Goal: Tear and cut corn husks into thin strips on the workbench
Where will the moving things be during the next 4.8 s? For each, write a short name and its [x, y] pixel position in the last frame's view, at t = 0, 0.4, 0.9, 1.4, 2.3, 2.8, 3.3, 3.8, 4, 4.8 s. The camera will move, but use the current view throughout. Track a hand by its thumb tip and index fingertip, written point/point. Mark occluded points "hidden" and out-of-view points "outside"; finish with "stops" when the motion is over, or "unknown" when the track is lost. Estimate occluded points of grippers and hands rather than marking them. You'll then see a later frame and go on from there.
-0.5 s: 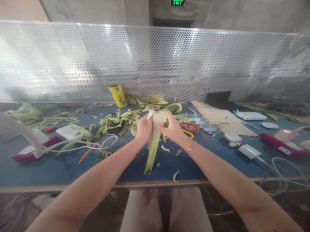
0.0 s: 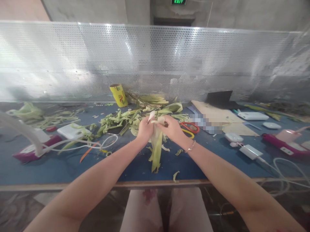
right hand: [158, 125]/[157, 124] [159, 124]/[158, 119] [163, 126]/[159, 121] [159, 123]/[158, 122] [158, 128]/[156, 133] [155, 129]/[153, 124] [161, 123]/[160, 124] [158, 126]/[159, 121] [157, 123]/[157, 124] [159, 124]/[158, 124]

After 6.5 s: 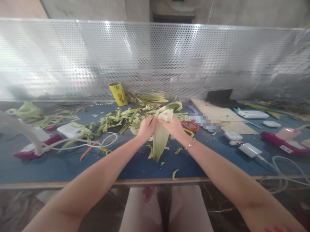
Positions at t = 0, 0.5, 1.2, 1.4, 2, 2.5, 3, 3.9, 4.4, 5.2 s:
pale green corn husk bunch: [161, 131] [158, 136] [158, 129] [159, 128] [158, 130] [160, 128] [156, 136] [163, 122] [154, 115] [119, 95]
scissors with red and yellow handles: [187, 127] [187, 127] [187, 127] [187, 127] [187, 127] [187, 127] [187, 127] [187, 127] [179, 126] [166, 127]
left hand: [157, 118]/[155, 124] [156, 116]/[152, 124] [154, 114]/[153, 124] [160, 119]/[154, 126] [158, 117]/[154, 123] [157, 122]/[159, 118] [159, 129]/[164, 120] [164, 122]/[166, 126] [155, 116]/[158, 118] [129, 104]/[130, 104]
right hand: [159, 120]/[159, 119] [157, 130]/[156, 132] [158, 124]/[157, 121] [159, 123]/[158, 120] [159, 124]/[158, 124] [157, 120]/[156, 118] [155, 120]/[156, 120] [164, 115]/[166, 120] [181, 127]/[181, 126] [163, 129]/[169, 118]

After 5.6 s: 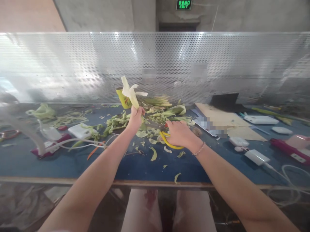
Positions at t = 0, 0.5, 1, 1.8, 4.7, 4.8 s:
pale green corn husk bunch: [132, 97] [138, 98] [140, 100] [122, 108] [159, 113] [158, 113]
scissors with red and yellow handles: [165, 134] [165, 134] [165, 133] [167, 131] [167, 124] [166, 124]
left hand: [141, 108]/[141, 110] [146, 109]/[144, 112] [148, 109]/[144, 111] [133, 110]/[131, 111] [153, 121]/[155, 119] [155, 121]/[157, 121]
right hand: [159, 137]/[168, 126] [159, 135]/[167, 128] [166, 134]/[167, 131] [163, 133]/[170, 127] [168, 125]/[165, 117] [169, 125]/[165, 117]

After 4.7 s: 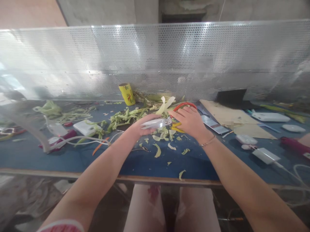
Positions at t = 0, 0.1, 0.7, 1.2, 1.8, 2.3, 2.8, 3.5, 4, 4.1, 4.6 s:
pale green corn husk bunch: [162, 110] [162, 110] [135, 106] [136, 108] [137, 109] [136, 108] [147, 102] [159, 104] [139, 99] [139, 98] [157, 103]
scissors with red and yellow handles: [171, 121] [170, 121] [171, 114] [171, 116] [172, 117] [177, 114] [199, 123] [209, 125] stops
left hand: [157, 117]/[158, 115] [159, 117]/[160, 118] [146, 106]/[144, 109] [147, 109]/[144, 110] [148, 112]/[146, 111] [150, 110]/[147, 112] [157, 111]/[155, 114] [158, 113]/[160, 114] [142, 106]/[144, 109] [144, 106]/[146, 108] [158, 115]/[157, 115]
right hand: [172, 122]/[169, 113] [173, 121]/[169, 114] [171, 119]/[174, 109] [171, 120]/[174, 110] [171, 121]/[172, 111] [177, 117]/[179, 111] [197, 124]/[198, 125] [184, 125]/[181, 126] [180, 123]/[179, 123] [176, 126]/[175, 125] [180, 113]/[179, 114]

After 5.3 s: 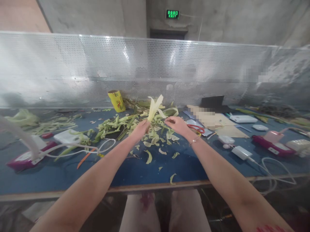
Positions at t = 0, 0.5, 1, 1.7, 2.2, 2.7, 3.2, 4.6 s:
pale green corn husk bunch: [152, 113] [157, 118] [161, 118] [157, 116] [162, 115] [162, 114] [158, 114] [159, 116]
left hand: [150, 122]/[151, 125] [156, 125]/[156, 127] [158, 125]/[157, 131] [155, 124]/[156, 126] [157, 124]/[157, 125] [159, 126]/[155, 124] [161, 125]/[158, 127] [156, 126]/[154, 130]
right hand: [166, 122]/[165, 124] [159, 125]/[158, 125] [158, 125]/[161, 127] [158, 125]/[158, 130] [158, 124]/[157, 125] [160, 122]/[161, 123] [159, 123]/[161, 125] [156, 126]/[157, 127]

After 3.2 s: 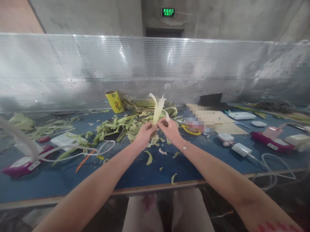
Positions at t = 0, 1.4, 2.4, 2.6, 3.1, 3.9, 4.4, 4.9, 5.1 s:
left hand: [160, 125]/[157, 127] [155, 126]/[153, 130] [157, 126]/[157, 130] [157, 125]/[154, 130] [154, 129]/[153, 129] [155, 126]/[154, 127] stops
right hand: [159, 123]/[160, 125] [156, 127]/[157, 127] [158, 125]/[158, 127] [158, 126]/[157, 127] [159, 128]/[156, 130] [158, 128]/[156, 129] [161, 127]/[159, 125] [156, 127]/[156, 128] [157, 126]/[157, 128]

